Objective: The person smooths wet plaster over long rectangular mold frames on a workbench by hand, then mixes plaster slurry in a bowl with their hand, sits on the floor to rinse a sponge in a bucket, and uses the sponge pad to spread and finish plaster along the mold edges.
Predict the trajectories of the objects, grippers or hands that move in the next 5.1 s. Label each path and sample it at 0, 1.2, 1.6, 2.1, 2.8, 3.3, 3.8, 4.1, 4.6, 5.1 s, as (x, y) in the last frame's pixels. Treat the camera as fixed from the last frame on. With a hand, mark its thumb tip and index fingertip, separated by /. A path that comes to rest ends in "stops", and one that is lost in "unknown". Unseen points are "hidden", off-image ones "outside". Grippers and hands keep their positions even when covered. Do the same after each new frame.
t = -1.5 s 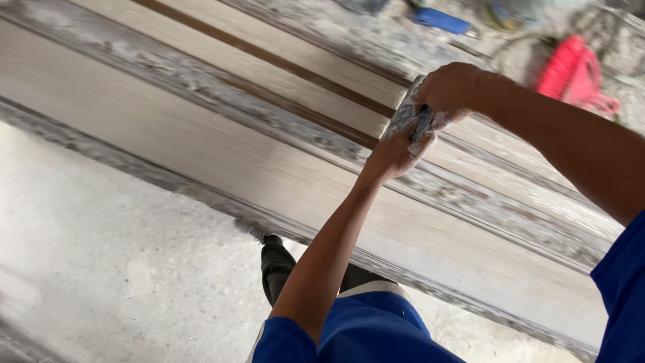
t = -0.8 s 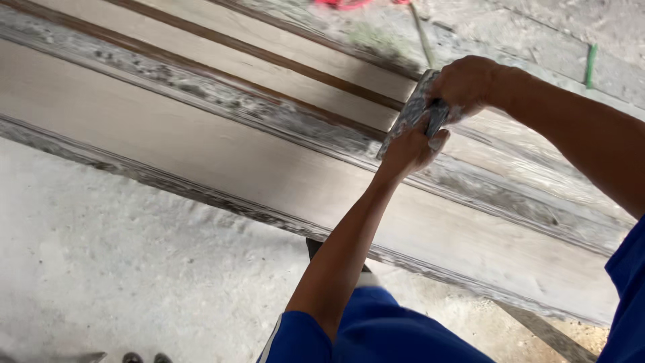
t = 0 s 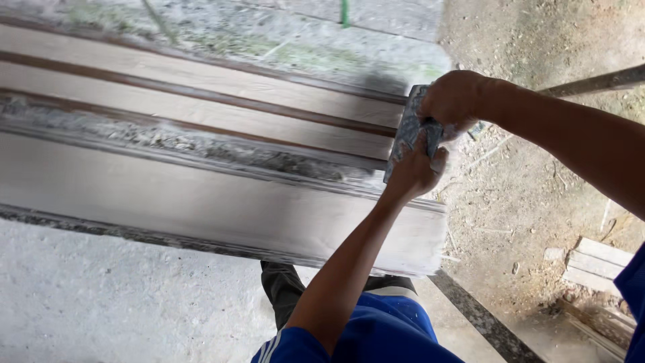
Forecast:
dark plaster-stained rectangular scraper: (411, 131) (374, 183) (376, 199) (85, 251) outside outside hidden hidden hidden hidden
left hand: (445, 145)/(418, 125) (354, 202)/(366, 178) (357, 199)/(366, 186) (129, 252)/(102, 227) outside outside outside outside outside outside
right hand: (447, 135)/(433, 123) (386, 202)/(389, 178) (394, 201)/(392, 191) (219, 217)/(209, 209) (89, 151)/(108, 125) outside outside outside outside outside

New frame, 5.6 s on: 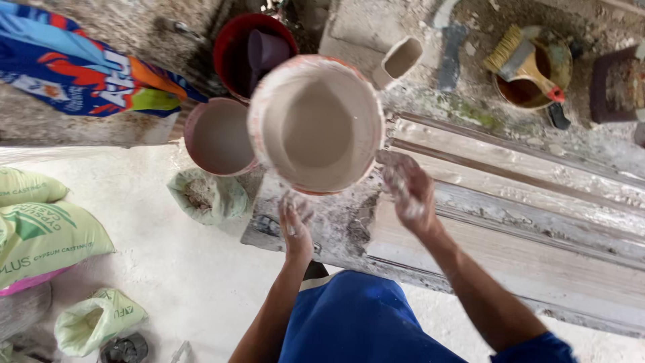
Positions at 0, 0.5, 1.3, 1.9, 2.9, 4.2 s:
plaster-coated orange bucket: (315, 125) (318, 122) (328, 133) (332, 137) (327, 135) (331, 144)
left hand: (293, 201)/(293, 188) (271, 136)/(257, 114) (280, 129)/(266, 103) (279, 126)/(269, 103) (279, 123)/(269, 104) (287, 129)/(272, 122)
right hand: (388, 166)/(386, 151) (288, 136)/(285, 120) (327, 148)/(327, 148) (341, 151)/(341, 148) (315, 154)/(319, 152) (388, 138)/(396, 140)

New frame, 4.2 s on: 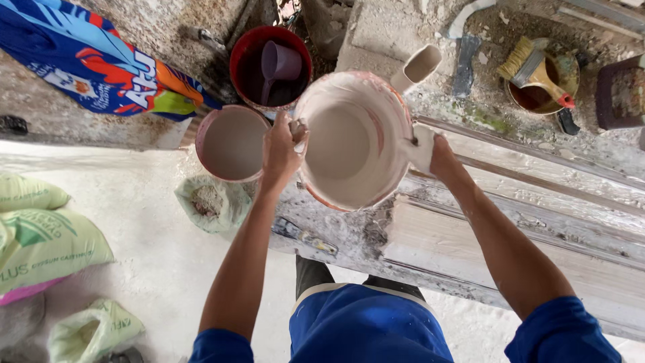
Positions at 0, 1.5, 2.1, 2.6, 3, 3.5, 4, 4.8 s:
plaster-coated orange bucket: (353, 141) (416, 120) (559, 160) outside outside outside outside outside
left hand: (307, 128)/(292, 120) (419, 143)/(413, 137) (585, 187)/(585, 183) outside outside outside outside outside
right hand: (404, 139)/(411, 142) (437, 105)/(436, 103) (565, 139)/(563, 139) outside outside outside outside outside

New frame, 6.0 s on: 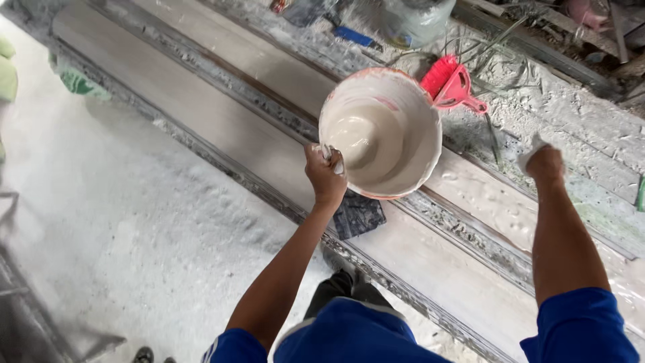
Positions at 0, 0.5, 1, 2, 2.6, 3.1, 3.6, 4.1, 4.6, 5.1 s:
plaster-coated orange bucket: (380, 134) (349, 158) (135, 86) outside outside outside outside outside outside outside
left hand: (336, 150)/(326, 152) (303, 170)/(293, 166) (108, 109)/(92, 105) outside outside outside outside outside outside outside
right hand: (526, 139)/(539, 134) (342, 116)/(329, 115) (162, 83)/(162, 90) outside outside outside outside outside (50, 2)/(52, 1) (70, 19)/(72, 16)

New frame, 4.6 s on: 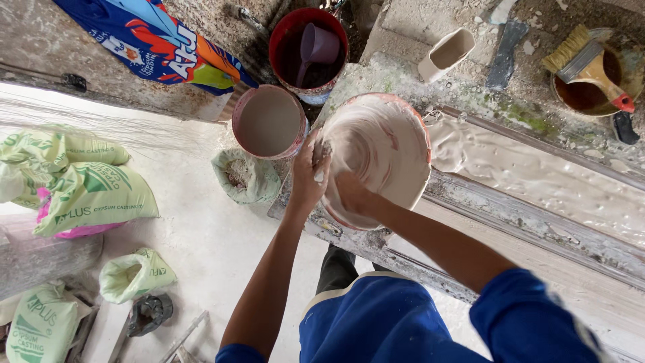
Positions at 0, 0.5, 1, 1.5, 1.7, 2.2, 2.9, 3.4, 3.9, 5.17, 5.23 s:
plaster-coated orange bucket: (373, 161) (384, 170) (391, 175) (395, 179) (402, 179) (402, 156) (366, 166) (374, 171) (399, 182) (367, 175) (370, 175)
left hand: (327, 153)/(319, 129) (350, 150)/(351, 123) (370, 151)/(375, 126) (399, 164)/(399, 135) (418, 166)/(416, 138) (385, 128)/(376, 103) (321, 154)/(314, 137) (329, 160)/(321, 143) (373, 154)/(379, 134) (314, 190)/(310, 170) (315, 186)/(314, 166)
right hand: (328, 177)/(323, 171) (329, 177)/(326, 170) (358, 175)/(354, 168) (372, 169)/(371, 163) (364, 178)/(357, 178) (427, 157)/(410, 162) (487, 108)/(485, 116) (503, 134)/(504, 134) (400, 176)/(399, 154) (476, 116)/(467, 117) (472, 131)/(459, 129)

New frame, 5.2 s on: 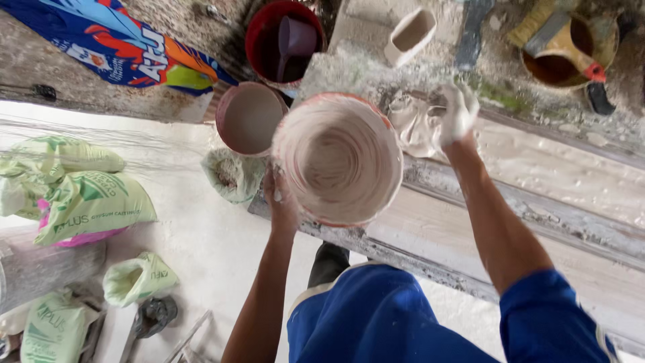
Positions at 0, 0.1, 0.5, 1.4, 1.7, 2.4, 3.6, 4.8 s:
plaster-coated orange bucket: (338, 159) (341, 159) (371, 166) (381, 179) (387, 180) (335, 166) outside outside
left hand: (285, 178)/(280, 158) (285, 174)/(284, 154) (323, 157)/(322, 133) (350, 162)/(356, 140) (360, 162)/(367, 141) (291, 192)/(276, 173) outside (340, 153)/(341, 151)
right hand: (444, 91)/(436, 93) (439, 106)/(427, 106) (332, 166)/(324, 164) (345, 169)/(348, 152) (334, 174)/(323, 171) (443, 94)/(442, 90) (462, 217)/(463, 229) (441, 192)/(448, 182)

